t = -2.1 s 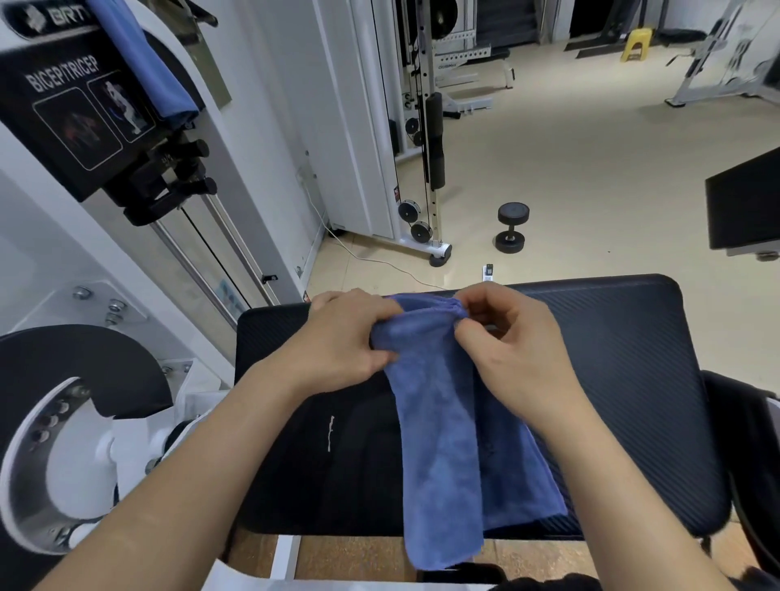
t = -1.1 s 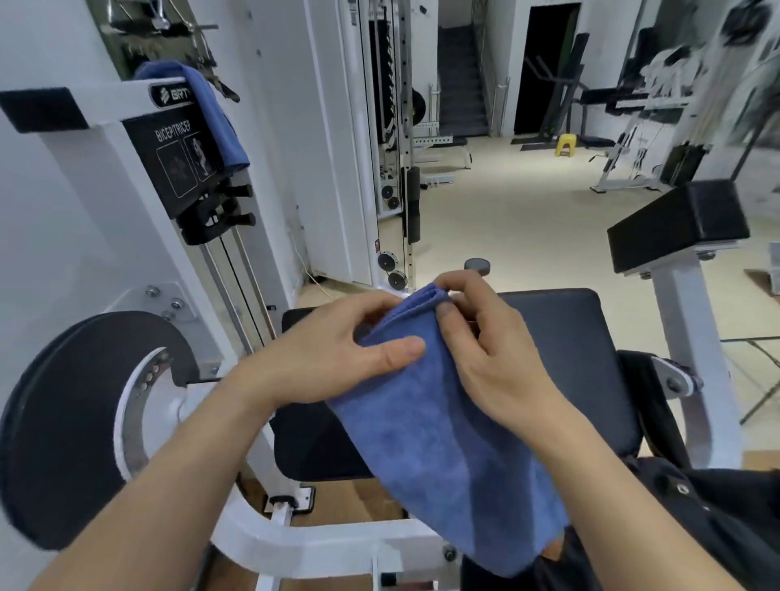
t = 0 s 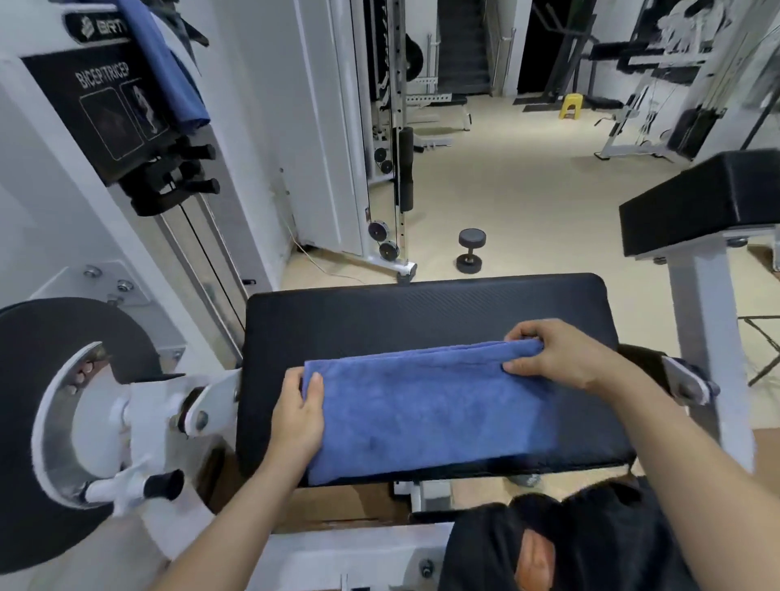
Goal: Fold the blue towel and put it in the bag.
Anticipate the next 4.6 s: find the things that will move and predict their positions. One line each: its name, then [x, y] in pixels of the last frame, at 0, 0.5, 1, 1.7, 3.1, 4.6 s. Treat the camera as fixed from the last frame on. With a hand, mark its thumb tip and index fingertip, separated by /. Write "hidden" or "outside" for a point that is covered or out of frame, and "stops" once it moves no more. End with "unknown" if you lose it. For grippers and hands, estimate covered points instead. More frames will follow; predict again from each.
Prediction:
blue towel: [429, 411] [395, 366] [402, 367] [389, 364] [394, 366] [434, 408]
left hand: [316, 373]/[321, 383] [307, 352]/[305, 330] [341, 329]/[339, 325] [368, 391]/[357, 357] [314, 364]/[289, 339] [412, 439]/[391, 439]
right hand: [504, 367]/[505, 359] [461, 337]/[450, 318] [458, 314]/[457, 310] [434, 382]/[422, 347] [385, 385]/[379, 349] [432, 382]/[434, 380]

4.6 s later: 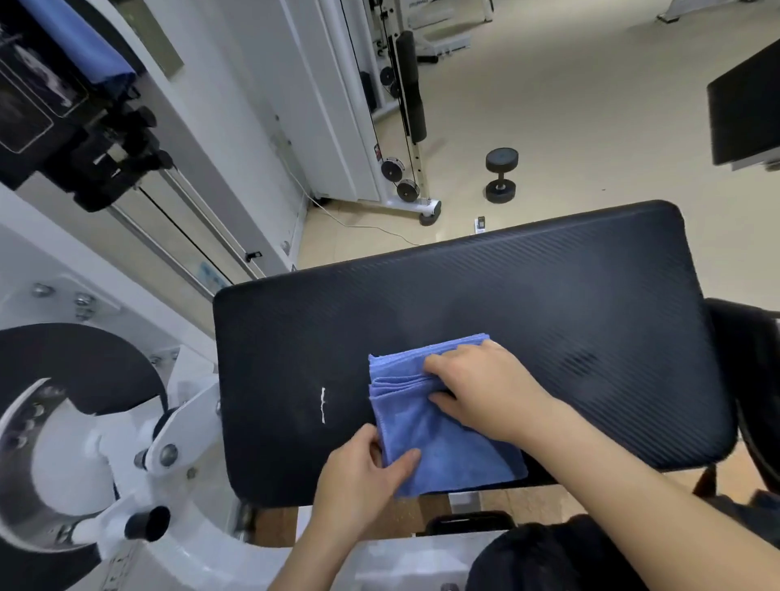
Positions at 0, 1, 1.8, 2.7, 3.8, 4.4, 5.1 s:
blue towel: [441, 417] [446, 416] [437, 367] [443, 369] [446, 335] [495, 470] hidden
left hand: [417, 455]/[392, 456] [405, 369]/[393, 350] [405, 416]/[410, 397] [398, 354]/[382, 377] [413, 357]/[406, 322] [462, 521]/[450, 493] unknown
right hand: [435, 386]/[438, 381] [458, 355]/[453, 332] [485, 401]/[477, 393] [474, 365]/[476, 357] [475, 349]/[466, 312] [482, 484]/[460, 469] unknown

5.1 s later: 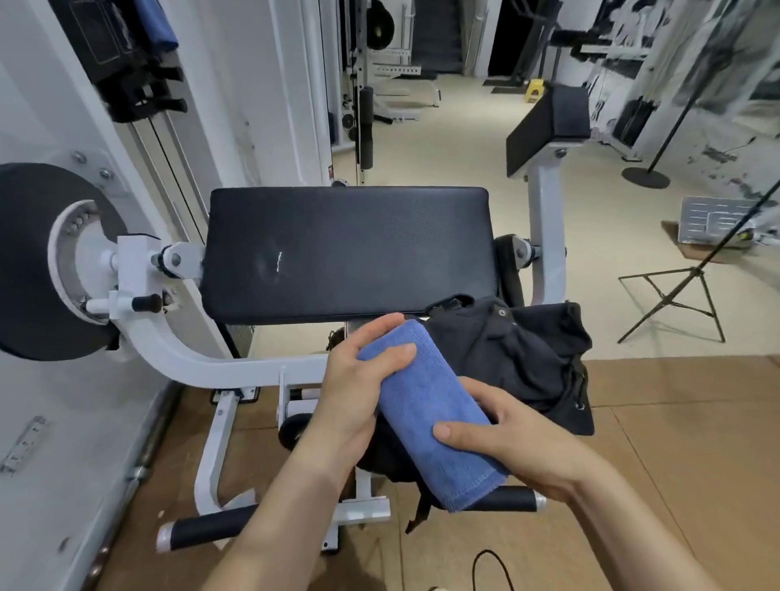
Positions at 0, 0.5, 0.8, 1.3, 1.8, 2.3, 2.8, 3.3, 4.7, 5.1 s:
blue towel: [433, 414] [640, 407] [689, 376] [643, 344] [589, 325] [532, 290] [506, 258] [568, 249] hidden hidden
black canvas backpack: [487, 372] [487, 372] [466, 385] [497, 378] [531, 380] [490, 377] [527, 342] [584, 337] [624, 383] [624, 378]
left hand: [414, 351]/[409, 325] [601, 388]/[603, 361] [611, 346]/[583, 345] [556, 302]/[567, 298] [599, 324]/[574, 283] [437, 409]/[420, 377] [534, 389]/[535, 381] [594, 314]/[593, 309] [623, 378]/[617, 364] [582, 397]/[580, 406]
right hand: [433, 430]/[422, 406] [652, 418]/[649, 406] [686, 386]/[689, 376] [670, 364]/[627, 335] [597, 325]/[598, 318] [546, 297]/[540, 287] [519, 259]/[511, 255] [589, 254]/[573, 248] [583, 379]/[585, 378] [630, 359]/[639, 368]

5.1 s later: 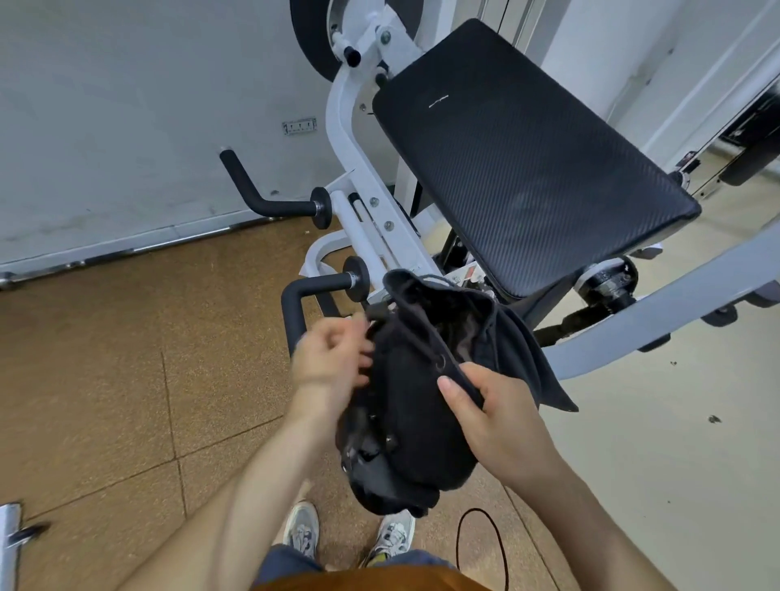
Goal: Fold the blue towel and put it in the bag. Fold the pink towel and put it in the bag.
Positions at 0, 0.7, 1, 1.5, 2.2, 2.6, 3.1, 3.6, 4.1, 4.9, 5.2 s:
black canvas backpack: [427, 390] [449, 413] [465, 409] [429, 418] [402, 408] [429, 428] [475, 383] stops
pink towel: hidden hidden hidden hidden hidden hidden [580, 207] [580, 207] [580, 207] [580, 207] [568, 193]
left hand: [361, 317]/[361, 331] [375, 317]/[372, 347] [421, 359]/[425, 318] [446, 331]/[468, 332] [414, 304]/[446, 302] [437, 326]/[454, 337] [779, 403]/outside outside [736, 222]/[724, 214] [589, 222]/[572, 221] [565, 209]/[567, 204]
right hand: [442, 376]/[443, 400] [458, 454]/[465, 447] [460, 491]/[479, 479] [493, 451]/[506, 463] [515, 407]/[526, 385] [579, 436]/[578, 422] outside outside outside [622, 191]/[606, 184] [581, 196]/[563, 191]

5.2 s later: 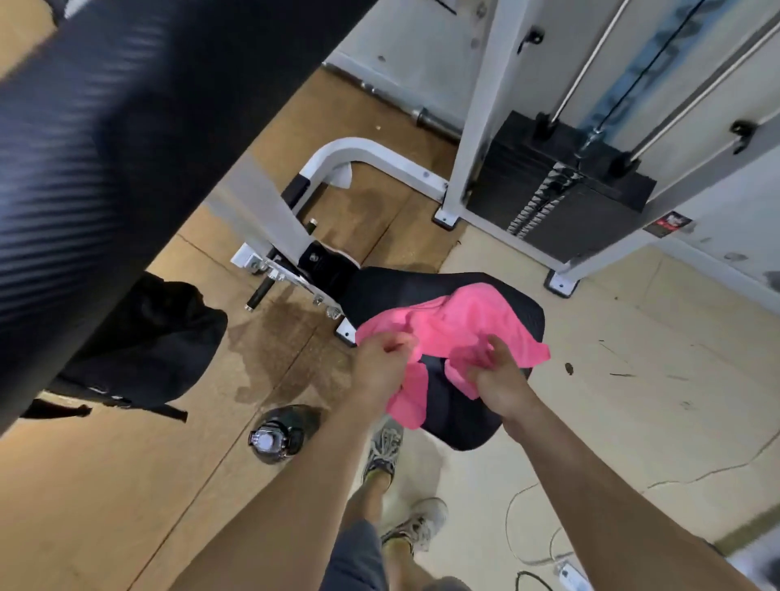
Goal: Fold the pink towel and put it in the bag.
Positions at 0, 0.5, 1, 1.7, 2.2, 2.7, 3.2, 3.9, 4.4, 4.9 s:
pink towel: [448, 335] [418, 317] [602, 358] [749, 456] outside hidden outside outside hidden outside
left hand: [405, 347]/[422, 346] [403, 308]/[415, 292] [384, 261]/[404, 303] unknown
right hand: [449, 361]/[478, 333] [512, 292]/[504, 287] outside/[749, 391] outside unknown

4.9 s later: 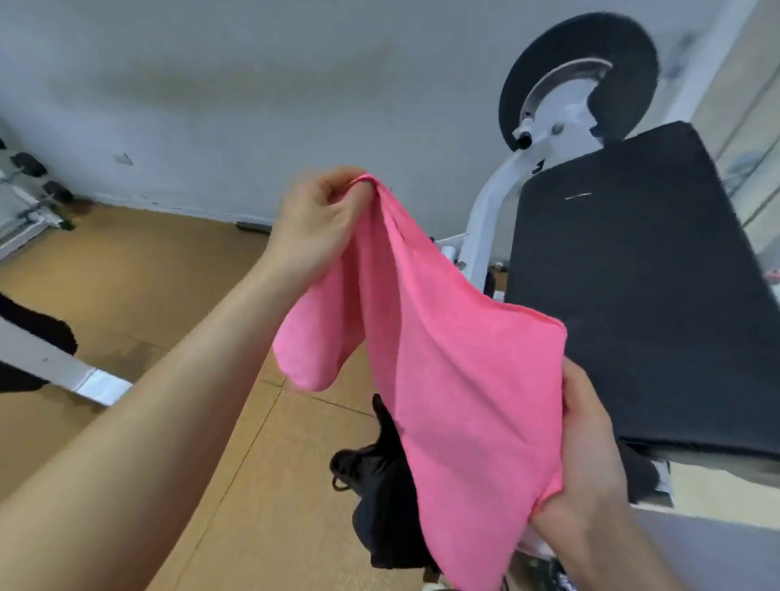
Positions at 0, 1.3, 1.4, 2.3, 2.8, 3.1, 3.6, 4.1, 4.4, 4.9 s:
pink towel: [445, 378] [564, 294] [554, 299] [541, 309] [544, 299] [543, 298] [551, 269] [573, 273] [583, 268] [589, 273]
left hand: [366, 185]/[384, 199] [580, 206]/[618, 180] [560, 307]/[573, 308] [502, 360]/[547, 353] [499, 235]/[522, 233] [519, 217]/[531, 216] [598, 148]/[620, 152] [644, 187]/[668, 185] [665, 163]/[669, 168] [665, 160]/[683, 159]
right hand: [539, 346]/[514, 347] [698, 355]/[708, 350] [697, 366]/[706, 363] [631, 301]/[626, 308] [533, 290]/[597, 282] [530, 287]/[597, 281] [607, 286]/[645, 292] [679, 296]/[675, 308] [684, 336]/[747, 340] [763, 396]/outside

